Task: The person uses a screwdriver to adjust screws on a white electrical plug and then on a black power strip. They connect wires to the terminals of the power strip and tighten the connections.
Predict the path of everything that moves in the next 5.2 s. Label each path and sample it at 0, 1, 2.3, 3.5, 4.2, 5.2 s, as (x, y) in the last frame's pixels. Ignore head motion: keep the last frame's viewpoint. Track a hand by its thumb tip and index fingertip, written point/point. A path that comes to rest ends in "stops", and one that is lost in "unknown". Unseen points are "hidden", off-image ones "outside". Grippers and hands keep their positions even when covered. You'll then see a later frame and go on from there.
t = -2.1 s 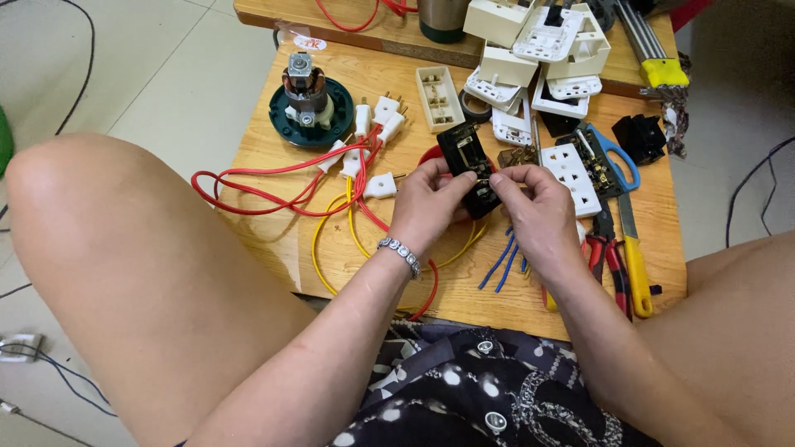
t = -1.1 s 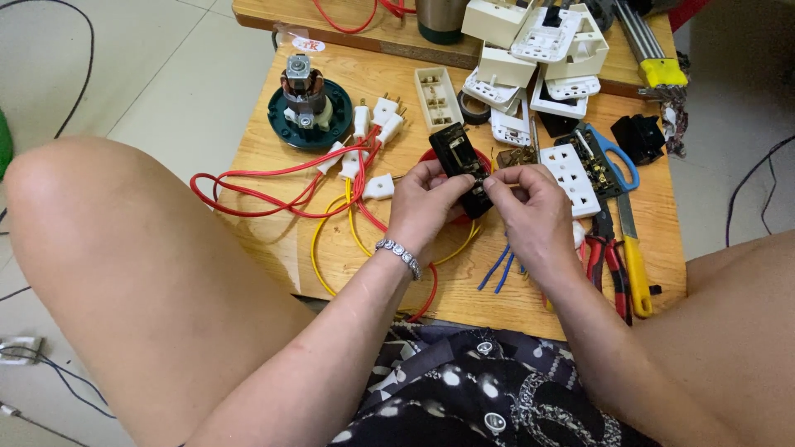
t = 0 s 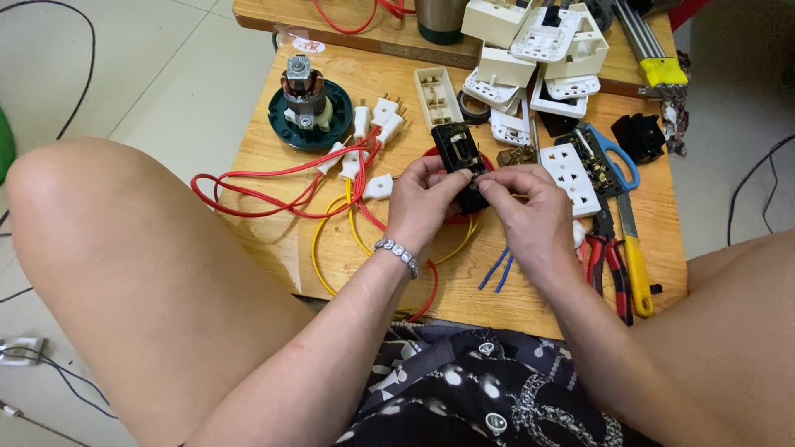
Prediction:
black power strip: (462, 165) (480, 170) (490, 169) (492, 168) (490, 169) (484, 174)
left hand: (466, 178)/(454, 167) (473, 175)/(466, 165) (475, 178)/(462, 171) (479, 189)/(479, 168) (478, 188)/(477, 173) (471, 198)/(478, 182)
right hand: (489, 186)/(483, 180) (509, 169)/(497, 183) (514, 164)/(513, 177) (513, 163)/(512, 176) (508, 165)/(513, 177) (502, 175)/(501, 184)

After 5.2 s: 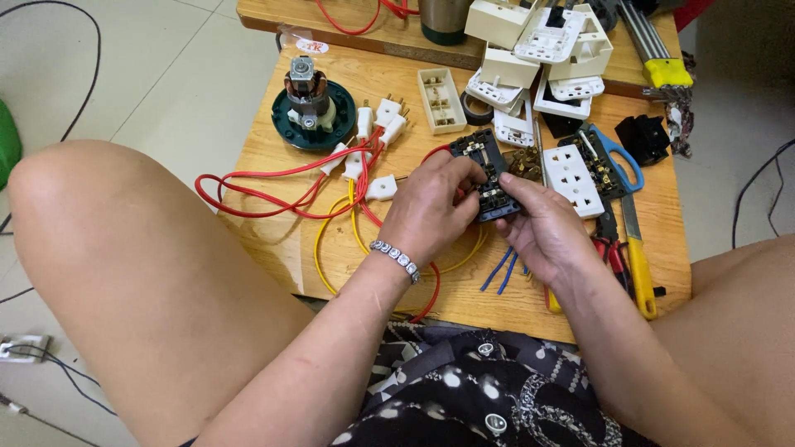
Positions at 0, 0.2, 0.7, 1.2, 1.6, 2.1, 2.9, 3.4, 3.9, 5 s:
black power strip: (487, 175) (485, 175) (486, 177) (486, 190) (485, 200) (489, 196) (489, 172) (487, 174) stops
left hand: (474, 200)/(481, 183) (471, 202)/(479, 184) (467, 202)/(474, 185) (468, 209)/(471, 195) (463, 216)/(471, 203) (468, 218)/(477, 203) (475, 192)/(477, 174) (476, 193)/(477, 177) (473, 185)/(471, 177) (466, 192)/(464, 188)
right hand: (506, 176)/(504, 185) (503, 177)/(502, 186) (503, 180)/(500, 187) (499, 186)/(498, 197) (490, 192)/(493, 202) (497, 186)/(501, 197) (512, 171)/(511, 185) (509, 174)/(509, 189) (507, 173)/(508, 187) (505, 180)/(502, 190)

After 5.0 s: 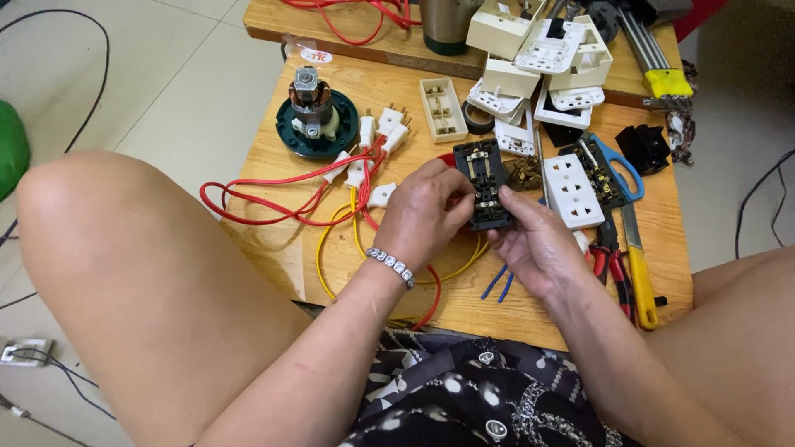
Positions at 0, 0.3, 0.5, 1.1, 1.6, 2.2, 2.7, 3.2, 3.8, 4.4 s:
black power strip: (483, 184) (482, 184) (482, 184) (484, 182) (483, 183) (483, 176) (480, 169) (428, 146) (428, 145) (422, 143)
orange screwdriver: hidden hidden hidden hidden hidden hidden hidden (518, 228) (520, 181) (476, 199)
left hand: (468, 199)/(465, 195) (470, 200)/(466, 200) (466, 200)/(466, 200) (463, 190)/(464, 193) (468, 192)/(468, 192) (468, 186)/(459, 188) (472, 185)/(467, 177) (428, 156)/(421, 145) (425, 160)/(419, 143) (425, 166)/(418, 147)
right hand: (506, 187)/(504, 197) (506, 188)/(501, 196) (505, 189)/(499, 196) (504, 186)/(497, 190) (505, 187)/(499, 194) (506, 183)/(498, 186) (498, 181)/(495, 179) (530, 202)/(529, 192) (524, 202)/(524, 186) (497, 213)/(477, 190)

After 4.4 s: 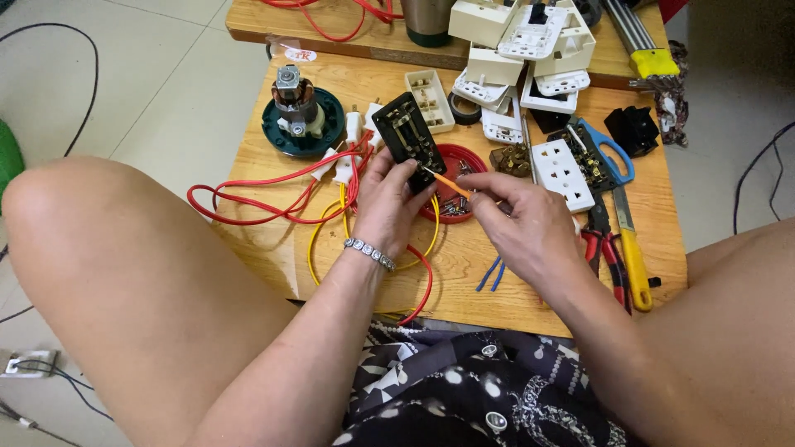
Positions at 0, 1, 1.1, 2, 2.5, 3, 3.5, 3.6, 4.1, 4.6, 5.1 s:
black power strip: (409, 139) (416, 138) (416, 139) (422, 139) (426, 138) (428, 138) (435, 138) (434, 138) (436, 139) (438, 142) (443, 143)
left hand: (413, 161)/(406, 142) (421, 163)/(414, 140) (422, 164)/(414, 141) (426, 165)/(421, 142) (430, 166)/(426, 143) (431, 165)/(427, 140) (433, 169)/(429, 143) (433, 169)/(429, 143) (436, 171)/(431, 142) (438, 172)/(434, 144) (441, 173)/(438, 146)
right hand: (483, 204)/(463, 183) (486, 202)/(468, 186) (483, 204)/(467, 184) (488, 203)/(469, 191) (485, 204)/(475, 197) stops

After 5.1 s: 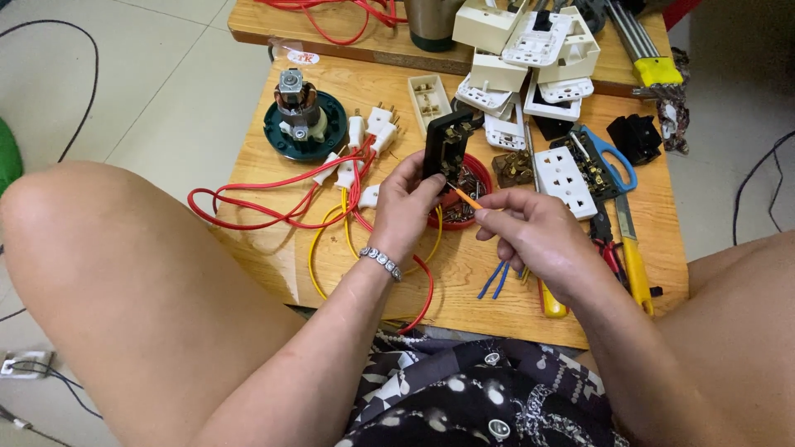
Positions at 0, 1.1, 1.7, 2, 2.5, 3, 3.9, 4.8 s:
black power strip: (447, 150) (451, 151) (453, 151) (456, 152) (453, 155) (430, 146) (463, 161) (442, 144)
orange screwdriver: (473, 204) (476, 207) (498, 231) (499, 236) (497, 235) (509, 217) (514, 203) (505, 194)
left hand: (444, 180)/(442, 153) (446, 181)/(447, 153) (448, 183)/(448, 156) (449, 185)/(451, 157) (450, 183)/(449, 158) (440, 163)/(430, 146) (468, 189)/(453, 152) (453, 181)/(428, 138)
right hand: (486, 217)/(481, 209) (479, 222)/(476, 203) (486, 207)/(474, 210) (489, 211)/(478, 209) (485, 207)/(468, 210) (501, 191)/(490, 185) (492, 190)/(487, 186) (493, 199)/(494, 184)

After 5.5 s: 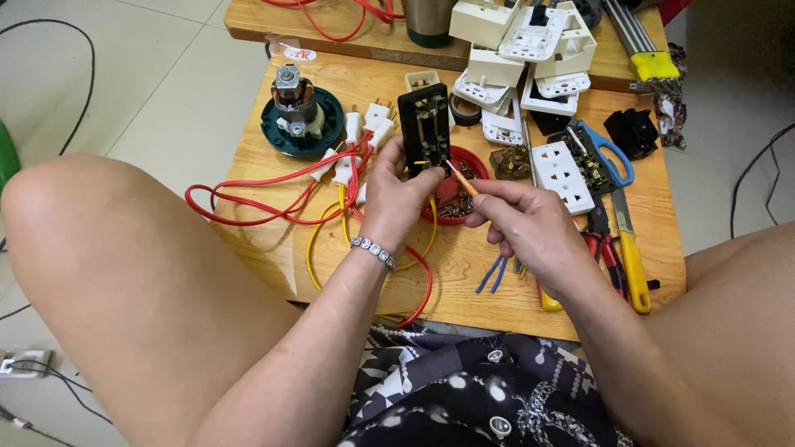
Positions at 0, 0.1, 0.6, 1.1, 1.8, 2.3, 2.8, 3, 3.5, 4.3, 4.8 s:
black power strip: (425, 130) (428, 130) (440, 132) (436, 133) (436, 133) (435, 133) (410, 129) (414, 131) (443, 137) (488, 163) (440, 165)
orange screwdriver: (472, 191) (472, 191) (476, 200) (485, 198) (483, 196) (482, 199) (510, 236) (502, 246) stops
left hand: (439, 171)/(424, 137) (441, 175)/(426, 140) (440, 175)/(436, 137) (437, 177)/(433, 140) (439, 178)/(435, 142) (438, 178)/(433, 139) (431, 152)/(411, 133) (433, 152)/(414, 132) (446, 148)/(435, 126) (459, 176)/(479, 156) (448, 167)/(437, 157)
right hand: (482, 204)/(477, 187) (483, 202)/(478, 186) (480, 200)/(476, 186) (481, 212)/(482, 181) (485, 213)/(484, 185) (480, 218)/(480, 185) (508, 223)/(520, 205) (501, 227)/(516, 205) (502, 207)/(503, 190) (486, 180)/(479, 173) (518, 163)/(518, 158)

